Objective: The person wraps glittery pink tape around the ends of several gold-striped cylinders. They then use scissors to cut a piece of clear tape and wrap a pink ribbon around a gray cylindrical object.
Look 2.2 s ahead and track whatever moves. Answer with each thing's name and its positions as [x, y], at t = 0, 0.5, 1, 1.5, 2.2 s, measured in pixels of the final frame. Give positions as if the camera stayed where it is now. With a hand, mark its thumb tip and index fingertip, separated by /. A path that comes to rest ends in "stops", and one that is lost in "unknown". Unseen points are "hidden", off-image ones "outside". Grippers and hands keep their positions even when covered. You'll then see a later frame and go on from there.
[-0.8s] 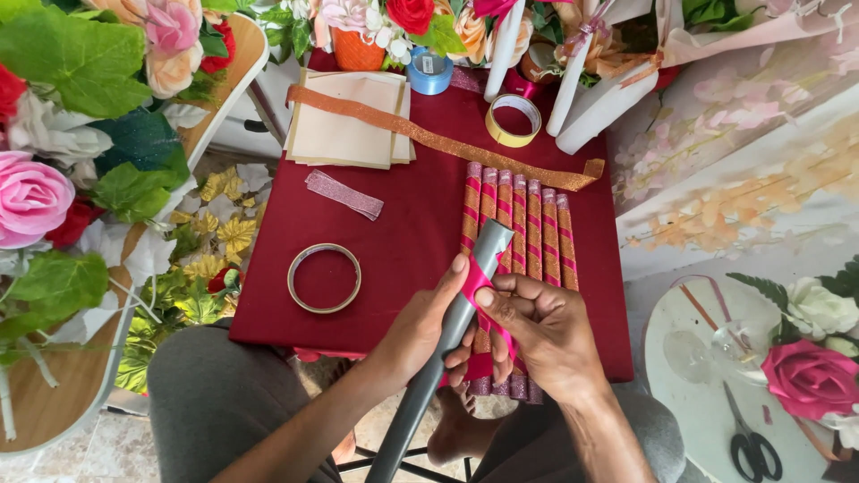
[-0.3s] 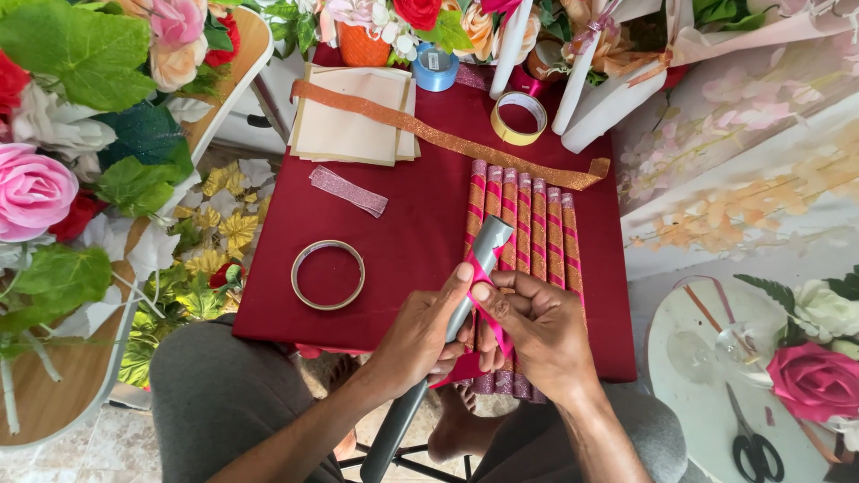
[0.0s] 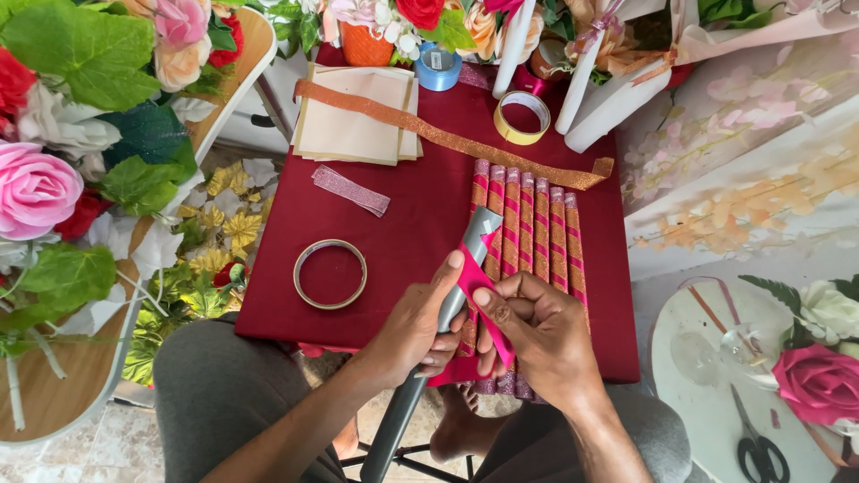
gray plastic pipe: [428, 349] [432, 352] [432, 352] [432, 353] [448, 342]
left hand: [455, 254]/[450, 329] [456, 250]/[449, 333] [465, 259]/[451, 331] [460, 263]/[445, 337] [471, 275]/[462, 353]
right hand: [481, 299]/[480, 314] [479, 301]/[480, 318] [479, 298]/[481, 318] [479, 304]/[470, 281] [488, 298]/[473, 298]

